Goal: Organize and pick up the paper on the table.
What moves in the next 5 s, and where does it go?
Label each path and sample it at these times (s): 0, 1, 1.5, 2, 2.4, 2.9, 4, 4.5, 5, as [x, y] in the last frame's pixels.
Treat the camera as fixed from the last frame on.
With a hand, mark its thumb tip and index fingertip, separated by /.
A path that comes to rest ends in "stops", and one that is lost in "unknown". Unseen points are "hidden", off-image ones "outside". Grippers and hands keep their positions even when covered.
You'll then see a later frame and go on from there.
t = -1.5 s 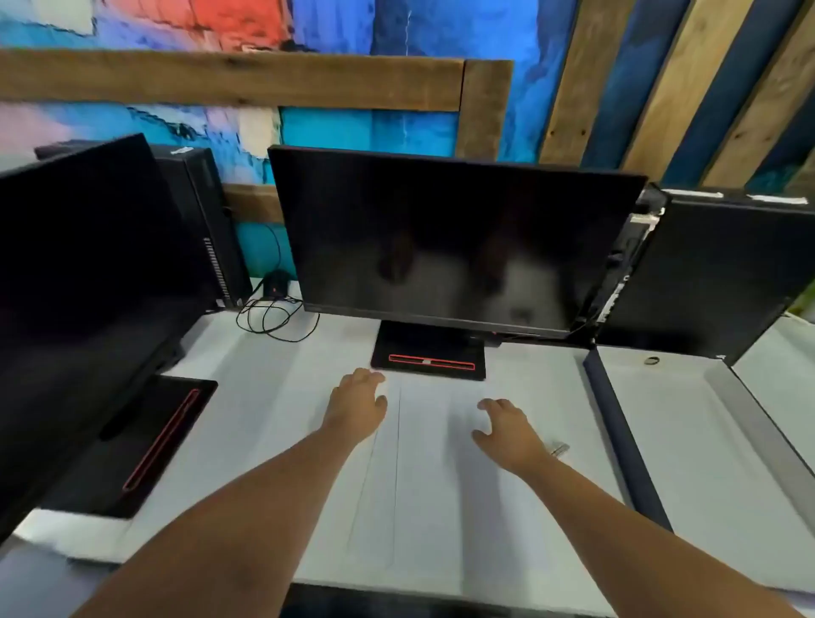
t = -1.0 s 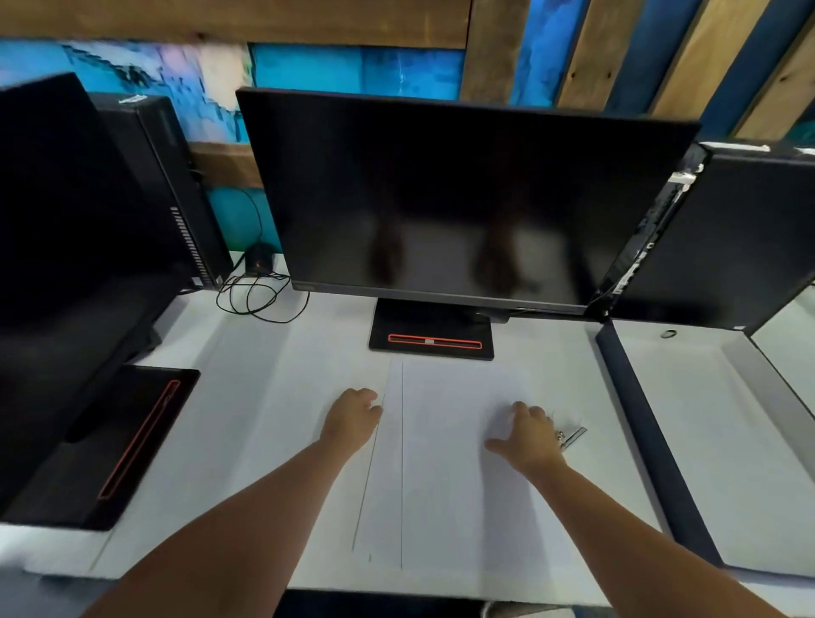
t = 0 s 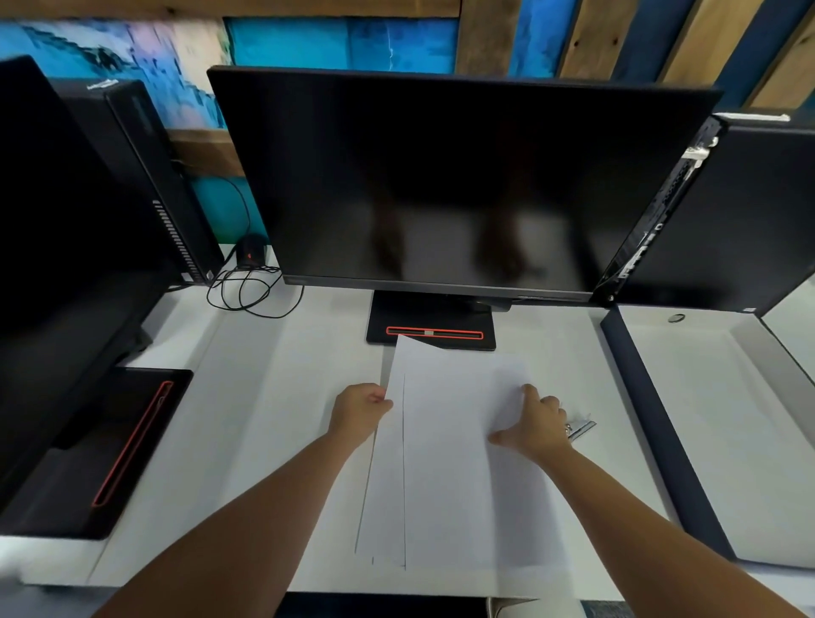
stack of white paper sheets: [456, 449] [458, 447] [455, 447] [454, 449] [450, 439] [452, 435] [455, 385] [463, 393] [467, 401]
left hand: [388, 402]/[388, 401] [393, 415]/[397, 400] [393, 406]/[391, 399] [400, 404]/[390, 394] [387, 396]/[395, 383] [399, 393]/[401, 381] [409, 327]/[405, 310] [420, 339]/[414, 319] [425, 344]/[413, 323]
right hand: [488, 437]/[525, 392] [510, 402]/[525, 395] [508, 409]/[507, 405] [506, 410]/[506, 406] [509, 398]/[523, 384] [508, 400]/[516, 402] [510, 338]/[507, 324] [518, 335]/[517, 318] [585, 293]/[538, 325]

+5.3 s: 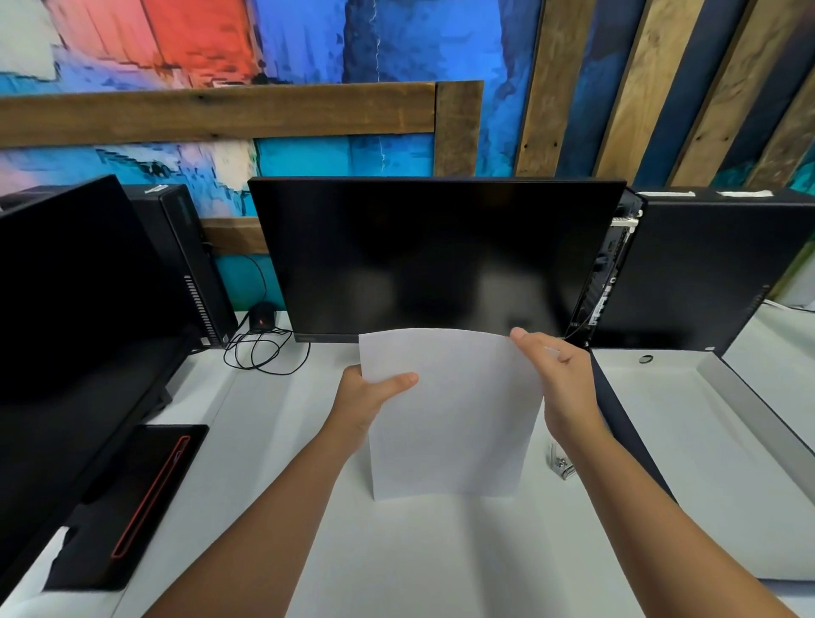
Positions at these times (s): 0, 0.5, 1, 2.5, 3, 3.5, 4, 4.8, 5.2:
stack of white paper sheets: [451, 418] [450, 412] [451, 422] [446, 449] [450, 435] [451, 440] [459, 453] [432, 430] [446, 410]
left hand: [417, 378]/[408, 363] [419, 386]/[408, 374] [391, 360]/[387, 342] [392, 428]/[384, 412] [387, 423]/[378, 406] [392, 442]/[384, 424] [382, 413]/[380, 397] [390, 413]/[393, 405] [409, 407]/[406, 390]
right hand: [512, 333]/[514, 362] [484, 379]/[491, 368] [472, 376]/[476, 370] [520, 425]/[516, 414] [522, 416]/[520, 403] [511, 442]/[513, 427] [518, 424]/[519, 416] [517, 391]/[521, 390] [489, 389]/[487, 367]

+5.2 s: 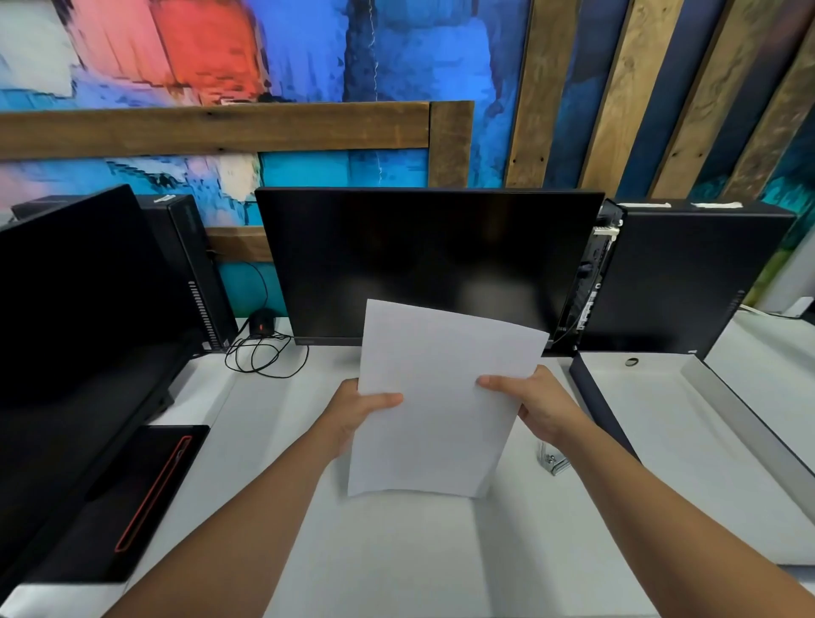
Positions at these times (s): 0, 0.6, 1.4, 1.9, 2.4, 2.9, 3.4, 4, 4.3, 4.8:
stack of white paper sheets: [439, 405] [437, 420] [450, 421] [458, 448] [432, 433] [437, 444] [446, 437] [454, 451] [440, 434] [446, 428]
left hand: [405, 402]/[402, 387] [407, 400]/[403, 382] [400, 372]/[395, 357] [413, 381]/[414, 378] [369, 395]/[371, 390] [376, 430]/[372, 416] [380, 406]/[375, 391] [418, 408]/[419, 399] [410, 400]/[410, 398] [401, 407]/[405, 403]
right hand: [480, 384]/[478, 364] [473, 393]/[470, 377] [472, 391]/[472, 379] [460, 410]/[458, 396] [516, 423]/[518, 421] [511, 423]/[505, 410] [508, 405]/[504, 396] [481, 382]/[480, 377] [475, 368]/[477, 364] [514, 357]/[513, 353]

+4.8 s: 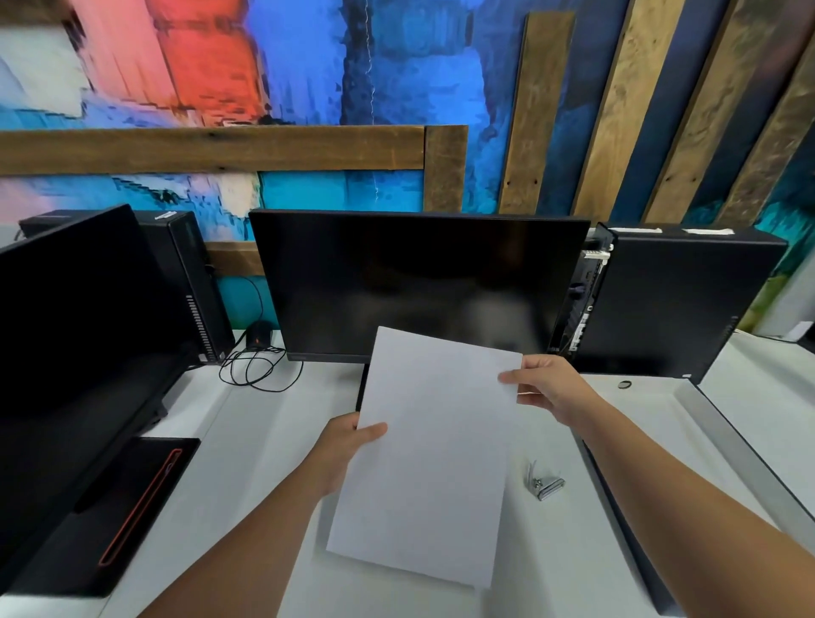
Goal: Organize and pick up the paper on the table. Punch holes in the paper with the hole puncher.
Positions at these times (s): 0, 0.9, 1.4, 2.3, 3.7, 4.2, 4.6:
small metal hole puncher: [542, 483] [542, 483] [539, 488] [466, 335] [392, 330] [389, 336] [387, 347]
left hand: [386, 429]/[390, 425] [392, 444]/[392, 437] [402, 448]/[403, 439] [402, 451]/[403, 441] [394, 441]/[396, 438] [401, 440]/[402, 437] [403, 441]/[404, 440]
right hand: [499, 382]/[499, 378] [532, 421]/[535, 429] [536, 486]/[543, 486] [471, 326]/[472, 324] [393, 299]/[391, 321] [390, 304]/[391, 332] [387, 312]/[390, 342]

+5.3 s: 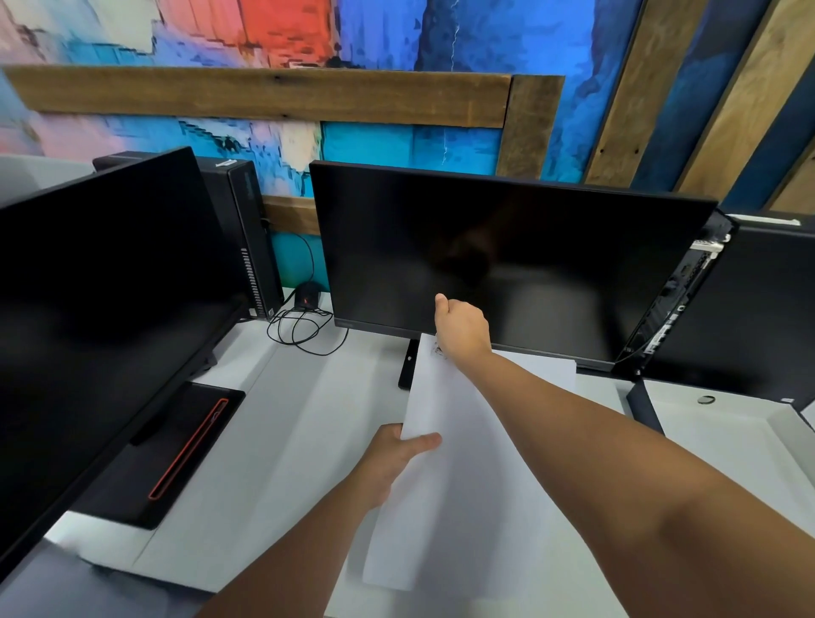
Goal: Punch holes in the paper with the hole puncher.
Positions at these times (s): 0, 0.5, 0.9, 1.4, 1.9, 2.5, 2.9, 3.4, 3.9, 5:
stack of white paper sheets: [474, 464] [463, 465] [461, 467] [458, 466] [459, 465] [460, 467] [458, 471] [456, 465] [454, 465] [450, 469]
small metal hole puncher: [439, 343] [444, 331] [467, 333] [486, 334] [475, 343] [476, 354] [480, 346] [514, 340] [525, 350] [540, 364]
left hand: [442, 438]/[443, 435] [433, 438]/[434, 433] [433, 438]/[432, 433] [429, 436]/[431, 429] [432, 437]/[432, 429] [433, 439]/[434, 433] [432, 439]/[434, 430] [430, 438]/[429, 428] [426, 439]/[425, 430] [422, 444]/[421, 434]
right hand: [445, 293]/[443, 324] [445, 289]/[439, 324] [467, 290]/[460, 324] [486, 290]/[483, 319] [469, 301]/[470, 331] [475, 302]/[477, 337] [468, 302]/[475, 339] [504, 297]/[506, 334] [517, 308]/[515, 346] [531, 323]/[529, 359]

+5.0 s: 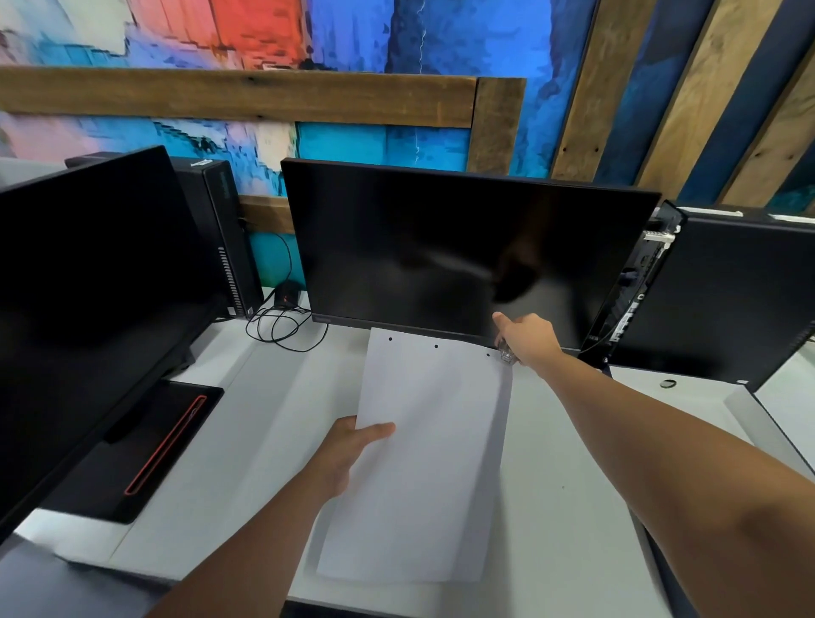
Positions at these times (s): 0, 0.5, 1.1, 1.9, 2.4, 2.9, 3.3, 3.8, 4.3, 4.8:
stack of white paper sheets: [423, 452] [420, 450] [426, 443] [432, 445] [447, 422] [442, 449] [439, 443] [451, 436] [448, 439] [448, 449]
small metal hole puncher: [506, 349] [528, 374] [546, 466] [541, 470] [541, 470] [541, 470] [541, 470] hidden hidden hidden
left hand: [395, 429]/[396, 421] [395, 426]/[394, 420] [401, 418]/[398, 412] [404, 421]/[405, 413] [409, 414]/[406, 399] [408, 418]/[406, 396] [403, 409]/[402, 387] [423, 423]/[416, 402] [416, 421]/[410, 401] [413, 420]/[408, 401]
right hand: [499, 312]/[498, 347] [518, 364]/[524, 369] [552, 463]/[549, 454] [529, 363]/[499, 390] [508, 390]/[500, 383] [494, 407]/[492, 395] [487, 403]/[486, 392] [483, 418]/[487, 403] [487, 415]/[489, 407] [490, 406]/[491, 404]

